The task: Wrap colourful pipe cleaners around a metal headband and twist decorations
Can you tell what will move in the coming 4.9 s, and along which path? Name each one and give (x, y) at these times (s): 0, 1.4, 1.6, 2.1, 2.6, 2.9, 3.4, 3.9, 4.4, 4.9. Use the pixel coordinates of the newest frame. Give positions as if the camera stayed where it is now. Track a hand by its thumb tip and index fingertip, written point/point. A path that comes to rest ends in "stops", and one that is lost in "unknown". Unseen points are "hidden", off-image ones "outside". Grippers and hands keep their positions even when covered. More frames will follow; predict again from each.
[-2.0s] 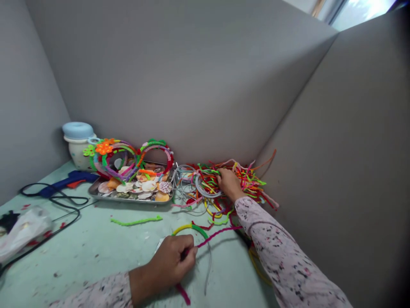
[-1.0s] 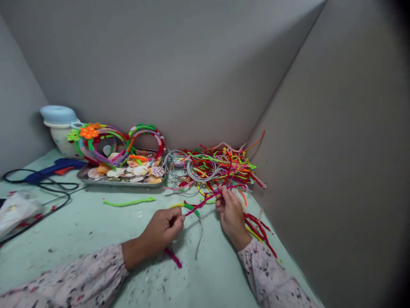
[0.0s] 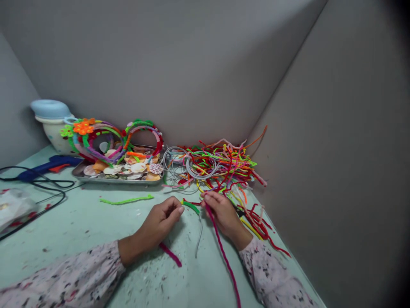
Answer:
long magenta pipe cleaner: (223, 252) (219, 266) (219, 266) (220, 263) (230, 257) (222, 260) (232, 256) (232, 253) (223, 236) (225, 228)
left hand: (183, 207)/(178, 215) (185, 213)/(184, 219) (185, 215)/(185, 219) (183, 219)/(184, 221) (181, 211)/(183, 210) (185, 218)/(186, 221) (183, 232)/(186, 232) (188, 226)/(188, 229) (183, 206)/(180, 215) (175, 195)/(176, 202)
right hand: (206, 195)/(202, 196) (189, 216)/(188, 220) (190, 215)/(189, 219) (191, 218)/(190, 222) (198, 209)/(199, 213) (192, 217)/(192, 220) (194, 228)/(194, 229) (193, 225)/(193, 228) (196, 223)/(203, 230) (203, 204)/(209, 211)

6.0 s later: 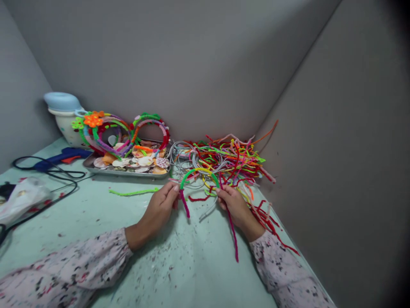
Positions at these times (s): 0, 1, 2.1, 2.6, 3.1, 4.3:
metal headband partly wrapped in magenta, green and yellow: (201, 169) (200, 172) (200, 170) (193, 175) (190, 174) (190, 175)
long magenta pipe cleaner: (230, 219) (225, 228) (209, 233) (205, 237) (218, 242) (221, 241)
left hand: (180, 187)/(180, 198) (181, 185)/(183, 191) (196, 209)/(198, 203) (193, 204)/(196, 205) (190, 198)/(189, 194) (188, 201)/(193, 195)
right hand: (215, 189)/(218, 194) (210, 195)/(211, 201) (206, 198)/(204, 201) (206, 193)/(199, 201) (200, 199)/(193, 213) (197, 202)/(191, 210)

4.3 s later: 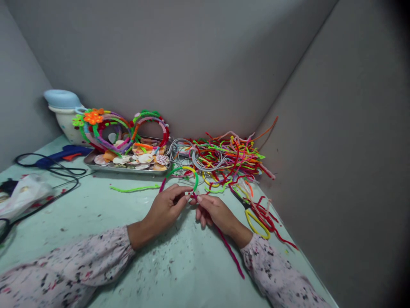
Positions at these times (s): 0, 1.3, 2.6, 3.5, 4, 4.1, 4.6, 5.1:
metal headband partly wrapped in magenta, green and yellow: (189, 169) (199, 171) stops
long magenta pipe cleaner: (221, 234) (225, 239) (225, 240) (227, 244) (226, 245) stops
left hand: (188, 196)/(193, 191) (191, 202)/(201, 196) (189, 203)/(203, 197) (190, 204)/(198, 199) stops
right hand: (197, 197)/(192, 206) (198, 201)/(198, 205) (199, 202)/(198, 205) (199, 201)/(197, 203) (201, 199)/(200, 203) (200, 199)/(200, 204) (200, 201)/(198, 205) (203, 194)/(200, 202)

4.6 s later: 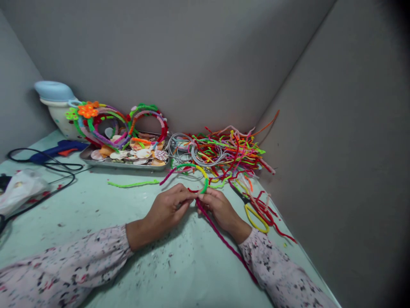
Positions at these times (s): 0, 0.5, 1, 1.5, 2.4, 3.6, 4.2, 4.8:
long magenta pipe cleaner: (225, 240) (224, 241) (218, 253) (221, 247) (222, 240) (245, 185) (218, 162) (243, 190)
right hand: (199, 196)/(198, 200) (202, 189)/(200, 197) (201, 188)/(200, 197) (196, 200)/(198, 203) (204, 194)/(206, 187) (198, 198)/(196, 195) (198, 199)/(198, 199) (200, 199)/(195, 197)

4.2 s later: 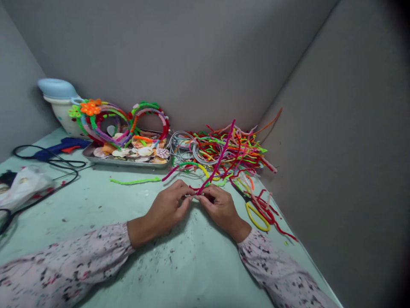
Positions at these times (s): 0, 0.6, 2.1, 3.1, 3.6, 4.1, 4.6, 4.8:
long magenta pipe cleaner: (219, 160) (245, 188) (243, 184) (245, 199) (228, 179) (240, 184) (247, 206) (250, 222)
left hand: (190, 197)/(197, 196) (191, 198)/(201, 196) (192, 199)/(198, 199) (193, 204)/(194, 205) (191, 200)/(192, 204) (191, 199)/(193, 200) stops
right hand: (199, 196)/(199, 197) (201, 197)/(196, 195) (201, 200)/(195, 197) (201, 205)/(196, 203) (199, 203)/(194, 200) stops

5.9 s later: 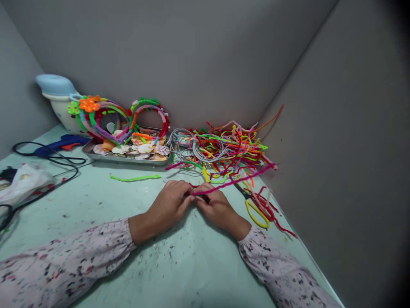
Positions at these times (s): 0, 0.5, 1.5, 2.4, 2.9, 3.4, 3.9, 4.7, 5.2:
long magenta pipe cleaner: (236, 181) (208, 154) (206, 153) (217, 163) (206, 161) (205, 161) (206, 162) (210, 162) (211, 161)
left hand: (192, 197)/(191, 198) (192, 191)/(189, 196) (194, 194)/(198, 192) stops
right hand: (195, 198)/(192, 198) (195, 198)/(191, 196) (200, 194)/(195, 192) (200, 193)/(196, 193) (201, 193)/(198, 188) (202, 194)/(199, 192) (201, 193)/(196, 192) stops

